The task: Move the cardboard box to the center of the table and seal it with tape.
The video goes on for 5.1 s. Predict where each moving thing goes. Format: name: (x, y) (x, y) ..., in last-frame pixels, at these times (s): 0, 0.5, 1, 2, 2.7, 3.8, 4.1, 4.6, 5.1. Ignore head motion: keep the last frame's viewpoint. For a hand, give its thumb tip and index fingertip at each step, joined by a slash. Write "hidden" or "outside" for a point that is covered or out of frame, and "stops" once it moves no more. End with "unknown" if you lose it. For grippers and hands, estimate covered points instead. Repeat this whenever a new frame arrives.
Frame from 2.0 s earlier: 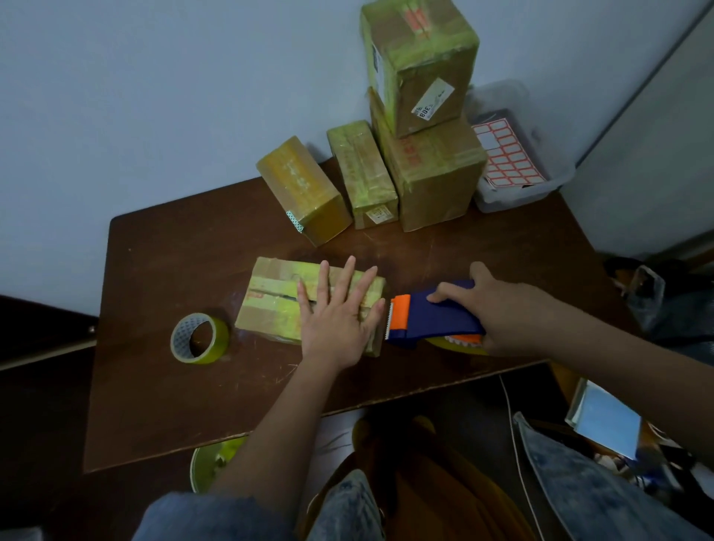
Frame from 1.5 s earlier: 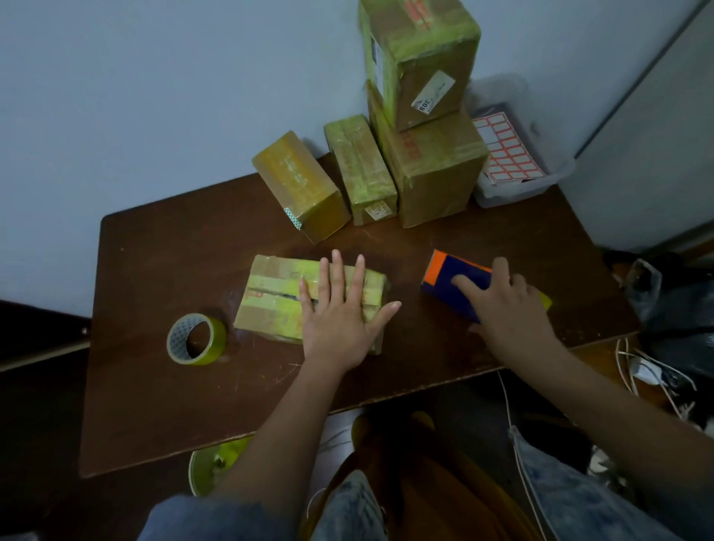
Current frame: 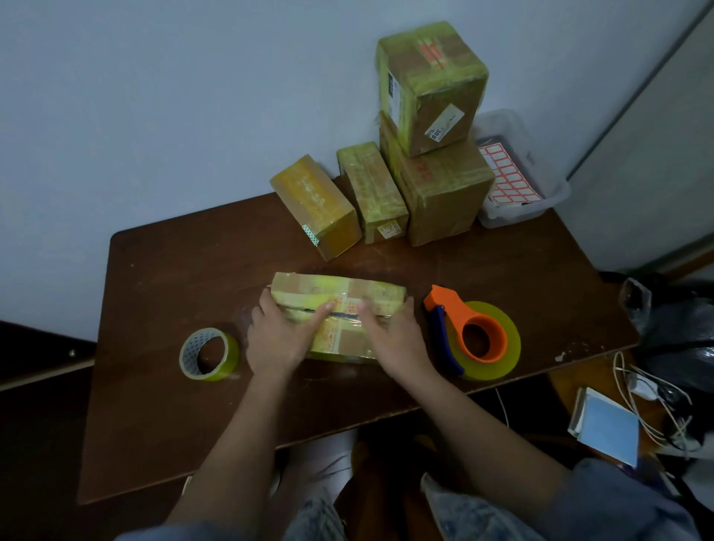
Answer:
flat cardboard box with yellow tape and a center seam: (337, 316) (340, 324) (342, 311) (345, 301) stops
orange and blue tape dispenser with yellow roll: (473, 334) (473, 334) (471, 329) (498, 318) (483, 343) (468, 312) (468, 311) (479, 301) (467, 306)
left hand: (327, 296)/(269, 292) (269, 288)/(271, 278) (360, 311)/(335, 280) (408, 274)/(413, 253) (401, 309)/(411, 299) (414, 354)/(411, 349) (401, 344)/(394, 334) (427, 328)/(418, 269) (440, 318)/(439, 259)
right hand: (359, 300)/(406, 295) (386, 324)/(415, 289) (449, 328)/(481, 334) (473, 345)/(490, 327) (484, 360)/(492, 348) (494, 383)/(483, 326) (496, 367)/(483, 326) (484, 360)/(493, 320) (473, 353)/(482, 323)

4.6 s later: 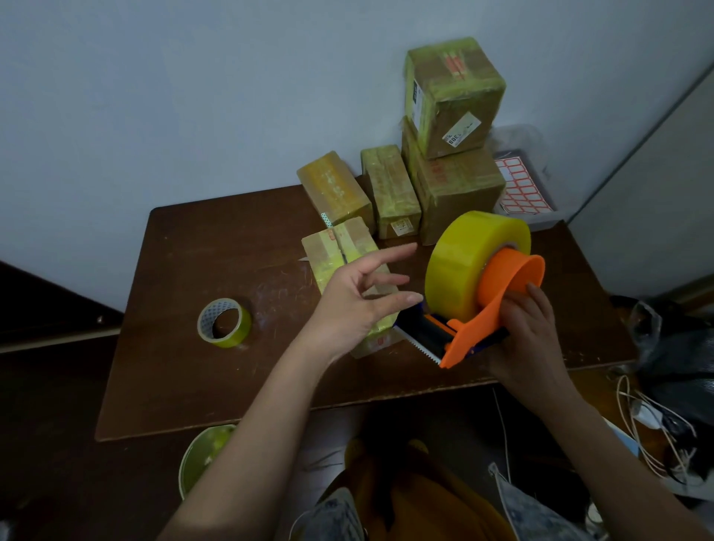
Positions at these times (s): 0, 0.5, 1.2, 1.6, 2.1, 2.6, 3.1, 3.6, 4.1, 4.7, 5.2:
orange and blue tape dispenser with yellow roll: (473, 290) (461, 292) (453, 287) (446, 285) (432, 286) (430, 293) (426, 291) (427, 297) (436, 286) (432, 291) (429, 297)
left hand: (417, 299)/(415, 247) (429, 290)/(433, 237) (416, 267)/(421, 239) (418, 259)/(419, 246) (405, 254)/(408, 235) (401, 263)/(399, 261) (398, 262)/(395, 244) (401, 267)/(399, 254) (410, 280)/(416, 255) (420, 283)/(411, 251) (414, 288)/(399, 280)
right hand: (474, 348)/(483, 306) (463, 340)/(472, 307) (456, 334)/(461, 295) (451, 333)/(455, 295) (455, 322)/(443, 293) (452, 340)/(437, 300) (445, 334)/(436, 301) (440, 345)/(432, 308) (448, 334)/(443, 303) (453, 338)/(440, 299) (453, 339)/(439, 306)

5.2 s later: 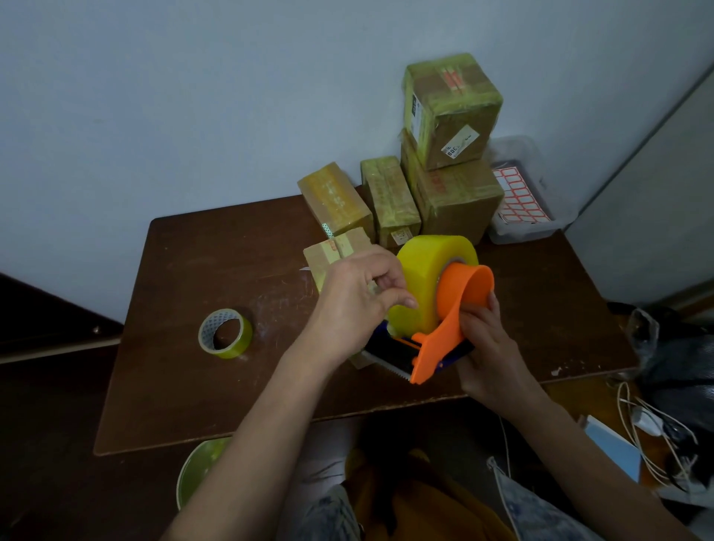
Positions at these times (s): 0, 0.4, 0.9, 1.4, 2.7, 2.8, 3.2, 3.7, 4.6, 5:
left hand: (418, 299)/(404, 291) (411, 295)/(402, 254) (401, 284)/(406, 274) (430, 295)/(406, 257) (419, 280)/(387, 249) (427, 282)/(406, 232) (435, 289)/(416, 250) (426, 287)/(419, 268) (438, 292)/(439, 257) (421, 275)/(427, 260)
right hand: (457, 349)/(443, 316) (451, 347)/(438, 314) (436, 346)/(435, 320) (438, 347)/(435, 303) (424, 361)/(435, 283) (435, 349)/(437, 285) (431, 360)/(446, 282) (432, 360)/(449, 288) (439, 338)/(448, 276) (433, 355)/(445, 280)

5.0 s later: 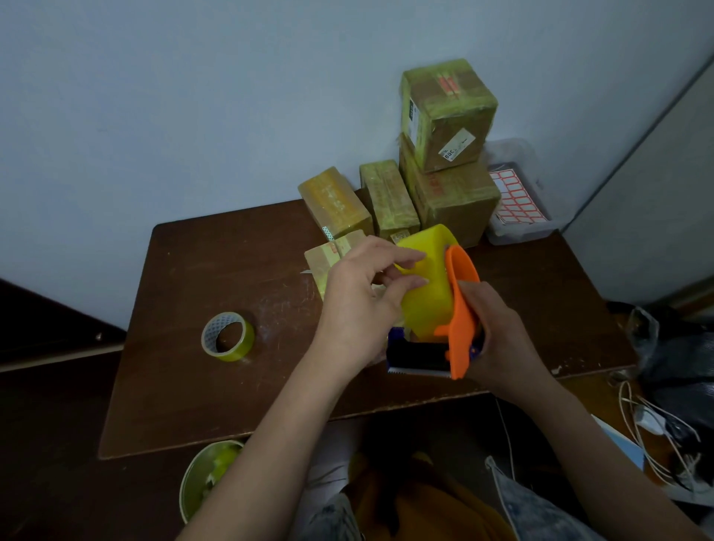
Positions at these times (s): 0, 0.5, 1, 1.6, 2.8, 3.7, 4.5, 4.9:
orange and blue tape dispenser with yellow roll: (435, 302) (436, 306) (436, 298) (436, 289) (432, 276) (431, 277) (433, 284) (430, 291)
left hand: (419, 273)/(425, 259) (404, 269)/(411, 276) (404, 266)/(410, 267) (409, 267)/(407, 254) (403, 258)/(400, 246) (405, 255)/(403, 257) (422, 266)/(419, 254) (420, 275)/(416, 265)
right hand: (433, 352)/(443, 279) (431, 355)/(440, 281) (434, 349)/(446, 276) (435, 333)/(450, 265) (423, 318)/(440, 256) (422, 322)/(439, 256) (422, 330)/(438, 265) (420, 339)/(436, 271)

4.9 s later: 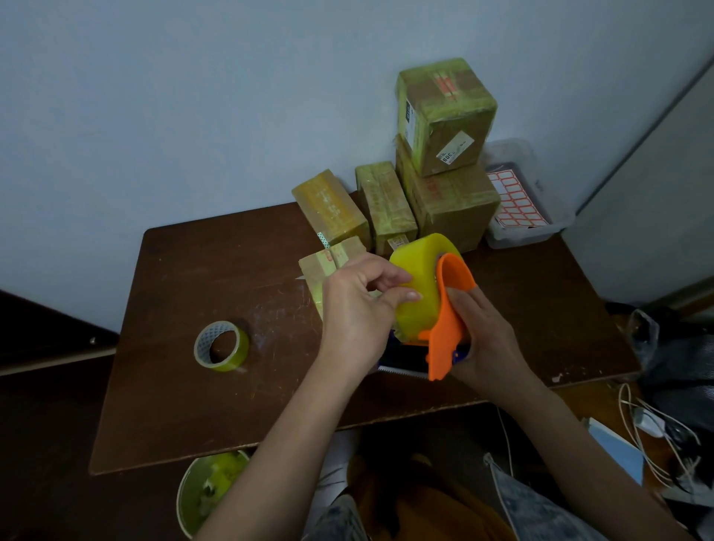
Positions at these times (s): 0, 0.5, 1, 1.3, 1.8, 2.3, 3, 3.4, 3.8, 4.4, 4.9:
flat cardboard box with yellow tape and a center seam: (348, 303) (348, 303) (348, 303) (348, 303) (348, 303) (348, 303) (348, 303) (348, 303) (348, 303) (352, 307) (366, 330)
orange and blue tape dispenser with yellow roll: (428, 307) (431, 299) (430, 311) (436, 307) (435, 313) (440, 309) (441, 309) (438, 309) (443, 316) (465, 300) (475, 319)
left hand: (418, 291)/(414, 282) (422, 281)/(413, 266) (421, 296)/(413, 293) (410, 286)/(406, 277) (396, 281)/(404, 290) (409, 288)/(410, 272) (396, 291)/(403, 296) (409, 291)/(406, 291) (403, 292)/(407, 307) (375, 324)/(346, 276) (365, 321)/(315, 280)
right hand: (419, 357)/(435, 286) (422, 350)/(440, 275) (423, 364)/(436, 290) (430, 362)/(442, 289) (427, 368)/(437, 294) (438, 367)/(450, 289) (438, 370)/(448, 291) (435, 370)/(448, 290) (435, 375)/(447, 293) (434, 341)/(472, 285) (459, 352)/(463, 302)

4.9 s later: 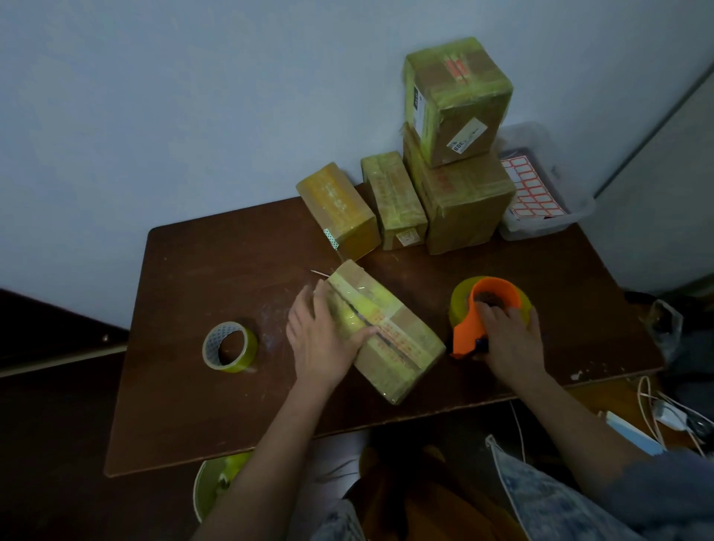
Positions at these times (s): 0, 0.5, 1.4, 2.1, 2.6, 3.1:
flat cardboard box with yellow tape and a center seam: (377, 331) (376, 328) (358, 331) (301, 294) (238, 230) (275, 206)
left hand: (375, 322)/(322, 280) (351, 285)/(329, 279) (310, 315)/(312, 330) (215, 261)/(206, 275) (225, 246)/(207, 233) (259, 213)/(251, 202)
right hand: (473, 351)/(477, 299) (423, 333)/(453, 321) (404, 313)/(427, 287) (362, 276)/(368, 274) (294, 247)/(287, 239) (330, 222)/(346, 195)

